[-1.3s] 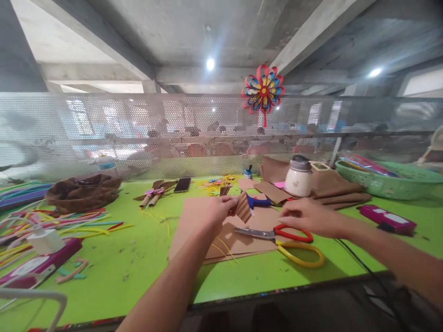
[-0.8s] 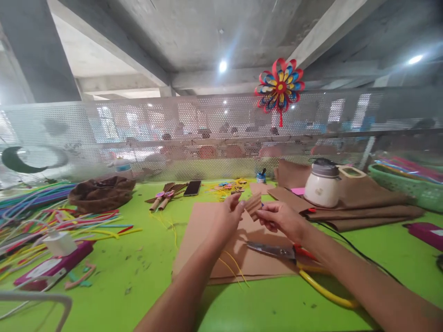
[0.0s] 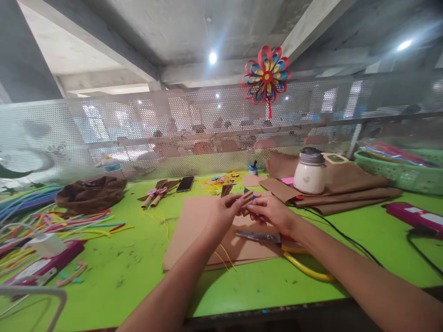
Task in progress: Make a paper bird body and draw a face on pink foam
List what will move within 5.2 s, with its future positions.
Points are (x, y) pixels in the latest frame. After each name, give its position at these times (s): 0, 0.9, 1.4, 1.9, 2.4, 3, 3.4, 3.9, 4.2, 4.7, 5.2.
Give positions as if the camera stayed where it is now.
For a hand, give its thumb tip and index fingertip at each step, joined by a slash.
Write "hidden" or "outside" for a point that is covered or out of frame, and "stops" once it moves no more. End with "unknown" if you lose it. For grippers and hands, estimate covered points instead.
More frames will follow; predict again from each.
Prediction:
small pleated brown paper wing: (246, 203) (249, 200) (246, 204) (246, 201) (247, 201) (250, 200) (249, 202) (255, 195) (256, 191) (257, 192) (257, 195)
left hand: (245, 200)/(249, 202) (245, 203)/(250, 209) (243, 203)/(248, 203) (242, 204)/(249, 207) (245, 204)/(250, 209) (247, 206)/(251, 206) (246, 204)/(248, 205) (247, 205)/(249, 208) (249, 206)/(250, 210) (250, 204)/(250, 206) (248, 204)/(249, 213)
right hand: (245, 207)/(249, 215) (248, 204)/(253, 211) (249, 201)/(250, 209) (248, 205)/(250, 210) (248, 204)/(250, 210) (248, 203)/(250, 208) (249, 205)/(248, 199) (253, 201)/(252, 200) stops

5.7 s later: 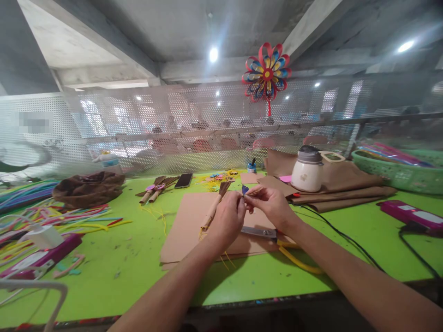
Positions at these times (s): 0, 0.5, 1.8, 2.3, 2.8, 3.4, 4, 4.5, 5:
small pleated brown paper wing: (249, 194) (247, 196) (248, 187) (248, 187) (252, 189) (249, 188) (249, 190) (247, 190) (249, 184)
rolled brown paper bird body with fan tail: (215, 206) (215, 206) (215, 206) (215, 206) (215, 206) (221, 204) (221, 195) (220, 171) (225, 139)
left hand: (242, 200)/(245, 209) (240, 201)/(241, 209) (244, 201)/(248, 205) (246, 201)/(248, 203) (210, 194)/(207, 191) (216, 208)/(213, 208) (212, 202)/(209, 201) (215, 183)/(219, 190) (226, 182)/(227, 185)
right hand: (245, 199)/(247, 198) (243, 201)/(245, 202) (248, 192)/(248, 196) (248, 192)/(247, 195) (249, 194)/(252, 198) (248, 194)/(250, 197) (248, 194)/(250, 199) (247, 193)/(248, 199) (249, 190)/(248, 196)

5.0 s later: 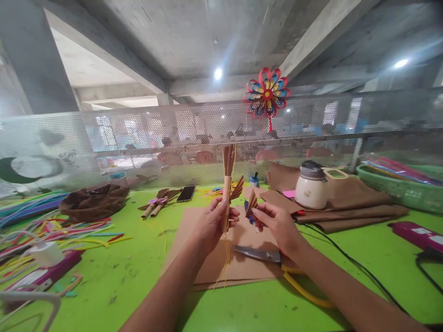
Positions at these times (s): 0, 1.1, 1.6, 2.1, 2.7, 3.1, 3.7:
rolled brown paper bird body with fan tail: (227, 187) (222, 185) (222, 183) (225, 179) (216, 183) (213, 185) (219, 183)
left hand: (229, 201)/(230, 203) (223, 203)/(234, 207) (231, 202)/(231, 209) (229, 204)/(222, 208) (226, 210)/(223, 213) (225, 208)/(220, 217) (231, 203)/(229, 208)
right hand: (252, 209)/(252, 215) (249, 214)/(249, 220) (250, 212)/(250, 218) (250, 212)/(250, 219) (249, 214)/(250, 221) (249, 216)/(251, 225) (247, 208)/(249, 214)

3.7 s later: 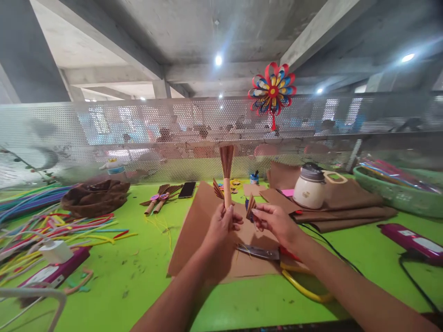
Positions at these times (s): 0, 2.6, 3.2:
right hand: (251, 210)/(252, 215) (257, 211)/(255, 206) (264, 218)/(255, 210)

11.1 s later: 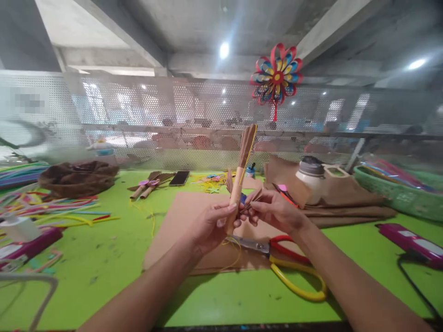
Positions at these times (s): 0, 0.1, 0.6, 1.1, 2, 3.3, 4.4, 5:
small pleated brown paper wing: (252, 199) (252, 197) (256, 191) (258, 189) (257, 190) (253, 193) (249, 191) (249, 191)
rolled brown paper bird body with fan tail: (237, 183) (237, 181) (243, 187) (245, 188) (244, 188) stops
left hand: (239, 207)/(244, 208) (239, 207)/(244, 207) (244, 207)/(246, 212) (245, 210)/(244, 213) (247, 208)/(244, 210) (238, 206)/(234, 210) stops
right hand: (253, 206)/(248, 202) (253, 202)/(249, 201) (253, 194)/(251, 195) (253, 192)/(252, 194) (250, 194)/(250, 197) (246, 196)/(245, 199) (241, 199)/(244, 197) (241, 199)/(243, 198)

